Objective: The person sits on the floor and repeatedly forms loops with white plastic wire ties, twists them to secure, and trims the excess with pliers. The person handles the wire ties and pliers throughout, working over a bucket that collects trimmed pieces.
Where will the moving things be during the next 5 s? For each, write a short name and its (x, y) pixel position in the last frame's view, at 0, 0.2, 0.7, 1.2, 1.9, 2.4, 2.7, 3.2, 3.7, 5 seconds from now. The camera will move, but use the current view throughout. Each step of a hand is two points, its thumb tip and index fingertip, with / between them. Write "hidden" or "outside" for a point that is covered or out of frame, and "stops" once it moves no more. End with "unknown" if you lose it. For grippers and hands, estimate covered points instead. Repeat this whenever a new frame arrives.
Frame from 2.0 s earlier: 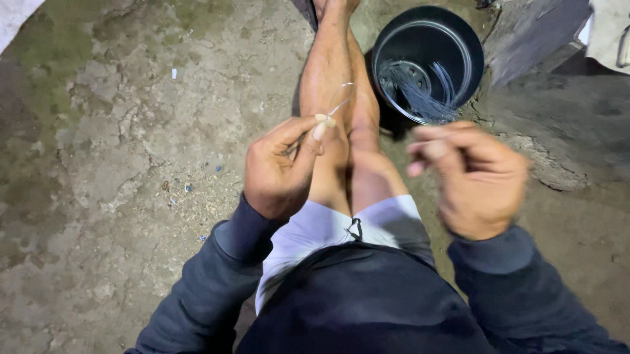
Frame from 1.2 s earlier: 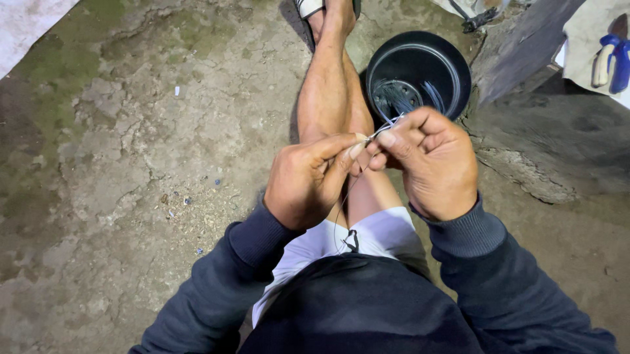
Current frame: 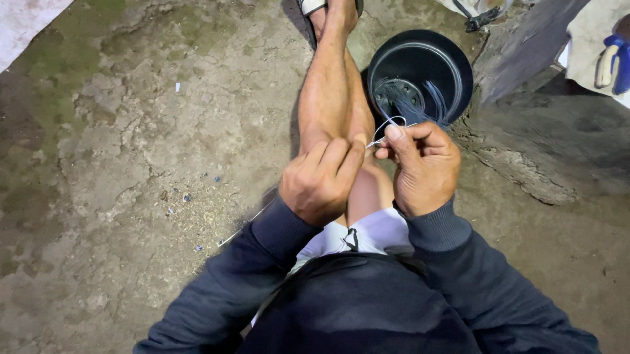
bunch of white wire ties: (371, 145) (371, 150) (366, 162) (359, 173) (354, 176) (351, 176) (364, 200) (356, 181) (366, 203) (359, 207)
left hand: (354, 163)/(361, 134) (351, 169)/(359, 142) (353, 169)/(355, 164) (349, 181)/(351, 174) (343, 184)/(347, 179) (344, 183)/(339, 177) (351, 208)/(353, 203) (342, 192)/(341, 186) (353, 211)/(357, 202) (348, 215)/(354, 204)
right hand: (394, 131)/(395, 137) (393, 136)/(393, 141) (384, 153)/(384, 157) (394, 157)/(378, 168) (373, 174)/(372, 165) (367, 201)/(363, 193) (377, 185)/(364, 182) (364, 202)/(359, 205) (381, 188)/(381, 182) (361, 197)/(360, 202)

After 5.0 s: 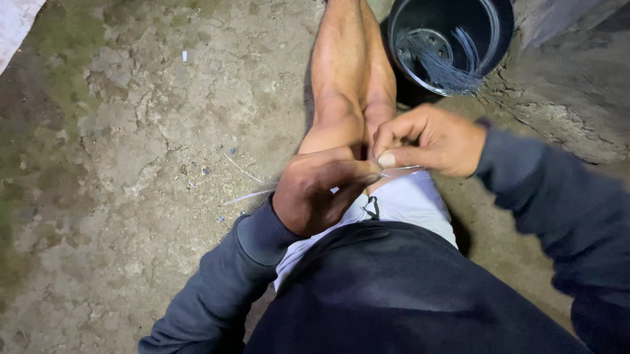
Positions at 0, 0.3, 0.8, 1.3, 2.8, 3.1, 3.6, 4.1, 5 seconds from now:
bunch of white wire ties: (380, 174) (370, 157) (367, 160) (264, 185) (270, 170) (271, 168) (272, 167) (275, 163) (423, 78)
left hand: (368, 184)/(374, 171) (350, 169)/(361, 154) (358, 165)/(359, 157) (361, 179)/(365, 171) (366, 191)/(378, 176) (366, 194)/(379, 179) (368, 190)/(383, 171) (371, 188)/(379, 176) (422, 137)/(421, 102)
right hand: (382, 164)/(381, 169) (383, 165)/(385, 176) (384, 177)/(386, 146) (387, 175)/(386, 170) (394, 190)/(388, 192) (399, 184)/(393, 191) (401, 180)/(391, 185) (395, 178)/(396, 179) (427, 117)/(414, 115)

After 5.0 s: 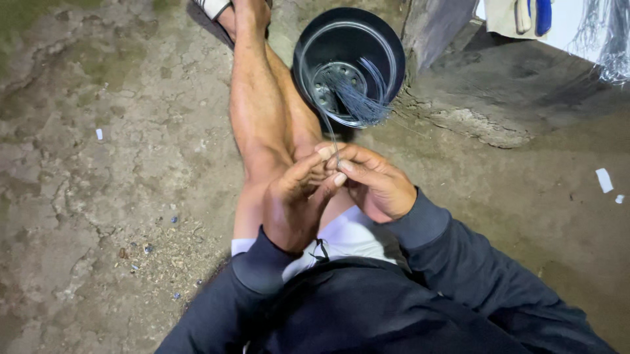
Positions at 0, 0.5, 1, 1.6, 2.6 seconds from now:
bunch of white wire ties: (328, 128) (317, 87) (329, 65) (340, 78) (323, 94)
blue and cream handled pliers: (532, 12) hidden hidden (348, 187) (330, 201)
left hand: (342, 183)/(333, 149) (328, 164)/(324, 158) (307, 164)/(306, 158) (292, 189)/(286, 172) (286, 185)/(284, 187)

